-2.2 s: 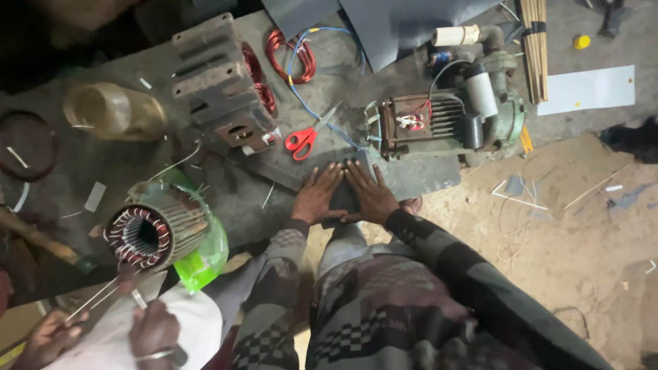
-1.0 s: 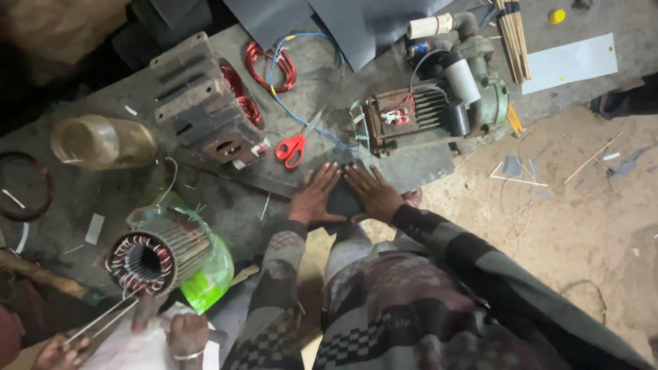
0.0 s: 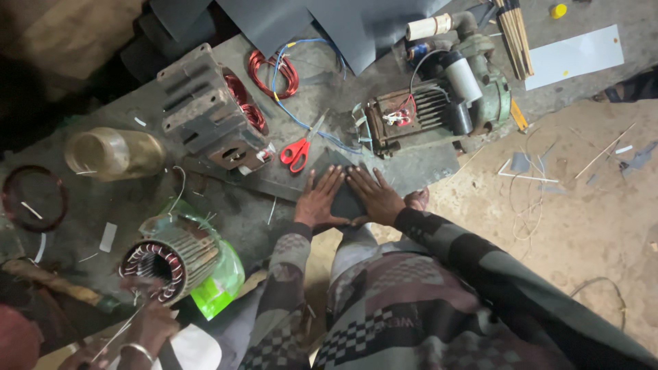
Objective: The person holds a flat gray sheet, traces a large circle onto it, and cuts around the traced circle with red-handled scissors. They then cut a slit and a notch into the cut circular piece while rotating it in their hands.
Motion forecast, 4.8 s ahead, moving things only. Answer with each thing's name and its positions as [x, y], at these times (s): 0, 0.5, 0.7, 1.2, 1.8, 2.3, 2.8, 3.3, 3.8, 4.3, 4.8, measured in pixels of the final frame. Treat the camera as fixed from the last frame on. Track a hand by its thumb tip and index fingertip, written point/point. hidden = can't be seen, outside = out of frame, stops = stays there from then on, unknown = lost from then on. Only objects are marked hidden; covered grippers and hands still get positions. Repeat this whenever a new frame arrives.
square gray sheet: [343, 188] [339, 217] [336, 221] [327, 235] [317, 227] [323, 211] [334, 211] [352, 203] [328, 219] [323, 222] [299, 222]
left hand: [354, 225]/[349, 164] [351, 254]/[341, 192] [355, 255]/[337, 192] [335, 268]/[327, 208] [324, 261]/[320, 196] [331, 244]/[325, 184] [346, 241]/[340, 183] [364, 232]/[359, 172] [337, 252]/[333, 191] [336, 249]/[325, 193] [308, 252]/[303, 192]
right hand: [347, 227]/[343, 171] [348, 250]/[343, 198] [338, 254]/[337, 202] [326, 266]/[329, 213] [318, 258]/[315, 205] [323, 241]/[324, 187] [332, 236]/[332, 184] [350, 230]/[351, 177] [330, 246]/[326, 194] [328, 250]/[321, 198] [299, 248]/[296, 196]

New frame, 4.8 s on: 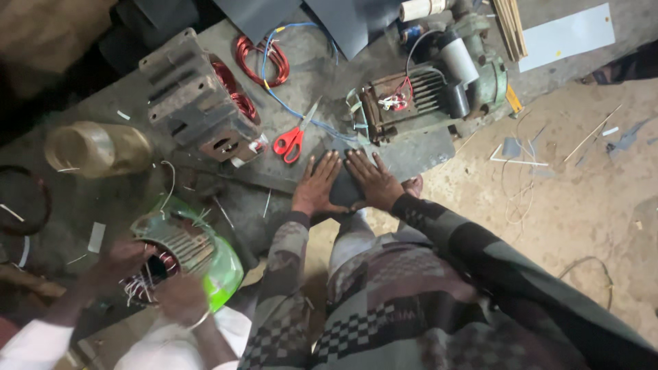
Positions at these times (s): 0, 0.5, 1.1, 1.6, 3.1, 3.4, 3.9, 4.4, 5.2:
square gray sheet: [344, 181] [358, 177] [390, 163] [387, 165] [391, 161] [381, 165] [379, 188] [404, 191] [417, 194]
left hand: [356, 215]/[348, 145] [371, 212]/[365, 142] [401, 204]/[391, 128] [394, 206]/[389, 129] [403, 193]/[396, 125] [388, 196]/[381, 129] [394, 218]/[377, 155] [415, 221]/[401, 155] [431, 229]/[415, 159]
right hand: [345, 212]/[340, 152] [359, 210]/[352, 150] [390, 195]/[386, 132] [384, 198]/[382, 136] [389, 191]/[386, 133] [382, 193]/[378, 139] [379, 215]/[375, 163] [409, 223]/[401, 169] [415, 226]/[415, 169]

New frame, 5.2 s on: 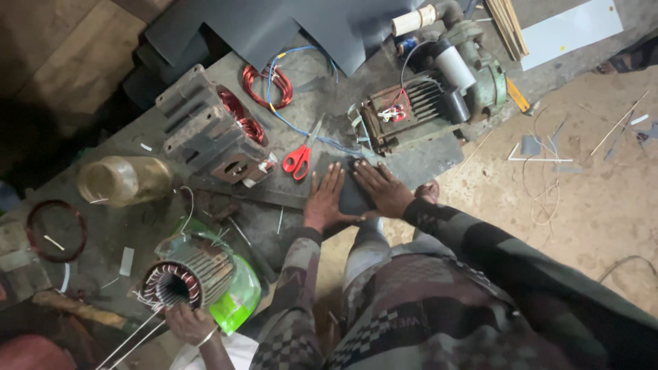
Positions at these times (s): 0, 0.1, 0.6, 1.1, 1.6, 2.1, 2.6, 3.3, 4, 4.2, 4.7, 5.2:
square gray sheet: [352, 188] [350, 192] [353, 198] [348, 181] [363, 167] [351, 176] [354, 179] [340, 204] [305, 242] [314, 254] [321, 256] [322, 249]
left hand: [370, 222]/[346, 155] [368, 225]/[341, 161] [362, 235]/[348, 167] [360, 216]/[347, 149] [376, 200]/[358, 136] [369, 205]/[347, 142] [369, 211]/[353, 150] [354, 233]/[334, 176] [276, 262]/[282, 256] [285, 259]/[283, 253] [295, 255]/[289, 248] [294, 249]/[291, 242]
right hand: [354, 220]/[346, 165] [356, 225]/[347, 170] [362, 230]/[353, 178] [352, 207]/[340, 155] [377, 197]/[359, 142] [358, 204]/[344, 150] [364, 211]/[349, 157] [353, 230]/[342, 182] [345, 246]/[349, 236] [337, 247]/[341, 234] [338, 241]/[341, 230] [342, 240]/[338, 231]

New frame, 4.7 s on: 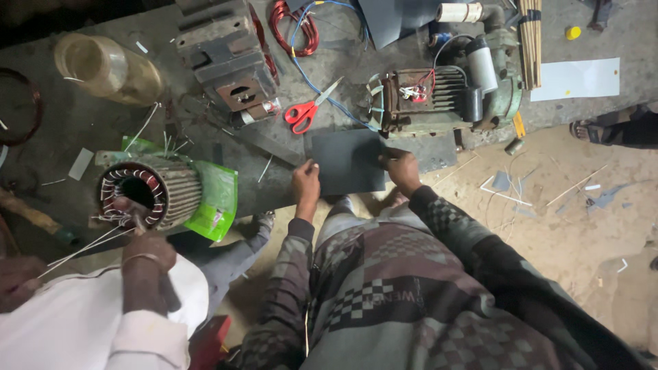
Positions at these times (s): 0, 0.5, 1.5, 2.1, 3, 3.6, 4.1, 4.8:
square gray sheet: [347, 162] [351, 154] [318, 150] [237, 124] [237, 168] [271, 164] [473, 108] outside
red-handled scissors: [313, 107] [313, 107] [313, 107] [313, 107] [254, 90] [303, 120] [648, 137] outside
left hand: [320, 151]/[312, 146] [322, 145]/[318, 138] [289, 163]/[297, 162] [251, 157]/[246, 153] [231, 184]/[224, 184] [267, 177]/[262, 175] [465, 131]/[444, 131] outside
right hand: [374, 147]/[377, 140] [379, 147]/[375, 139] [362, 133]/[365, 124] [259, 63]/[251, 73] [222, 88]/[240, 98] [294, 105]/[292, 108] [616, 166]/[590, 163] outside/[655, 191]

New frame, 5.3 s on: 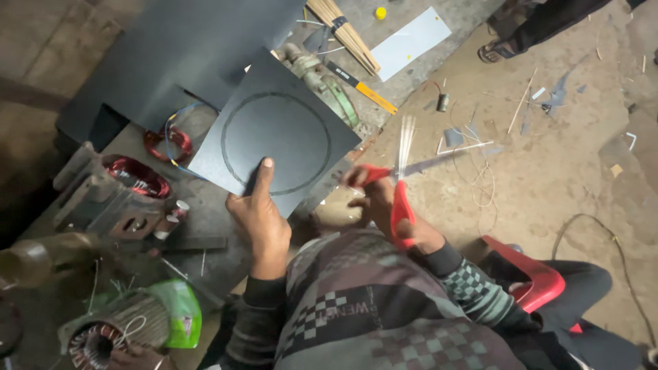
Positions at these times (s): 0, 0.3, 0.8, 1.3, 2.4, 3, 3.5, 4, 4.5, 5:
square gray sheet: [276, 142] [249, 124] [214, 129] [209, 147] [263, 153] [271, 167] [323, 153] [342, 154] [333, 158] [329, 161]
red-handled scissors: [399, 180] [374, 175] [370, 169] [357, 179] [360, 173] [380, 174] [388, 185] [386, 191] [392, 190] [395, 192]
left hand: [267, 163]/[262, 156] [236, 145]/[231, 138] [204, 152]/[202, 144] [200, 170]/[197, 161] [250, 174]/[246, 168] [260, 190]/[261, 184] [311, 173]/[298, 161] [327, 170]/[319, 156] [320, 175]/[312, 164] [316, 176]/[305, 164]
right hand: [395, 220]/[358, 185] [359, 224]/[334, 180] [357, 198]/[332, 191] [335, 217]/[321, 215] [333, 214]/[324, 219] [345, 224]/[334, 219] [377, 219]/[360, 215] [383, 230]/[364, 220] [374, 226]/[362, 228] [385, 232]/[367, 230]

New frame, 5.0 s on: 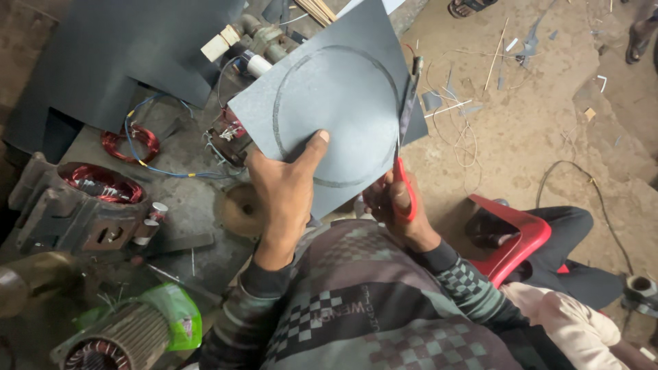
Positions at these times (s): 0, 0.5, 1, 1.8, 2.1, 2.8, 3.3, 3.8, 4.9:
square gray sheet: [335, 115] [325, 117] [292, 136] [271, 143] [255, 120] [242, 120] [250, 117] [256, 129] [236, 147]
red-handled scissors: [398, 157] [398, 157] [382, 164] [358, 170] [342, 163] [334, 160] [345, 155] [351, 161] [335, 171]
left hand: [323, 134]/[307, 123] [312, 139]/[294, 129] [280, 156]/[258, 148] [251, 179]/[237, 159] [136, 261]/[191, 168] [239, 180]/[214, 157] [237, 171]/[230, 161] [251, 190]/[247, 182] [224, 203]/[208, 183]
right hand: [407, 190]/[382, 194] [402, 184]/[386, 184] [410, 203]/[360, 198] [386, 204]/[347, 213] [361, 210]/[334, 201] [357, 206]/[331, 204] [371, 204]/[336, 209] [372, 209]/[342, 200] [359, 217]/[338, 209]

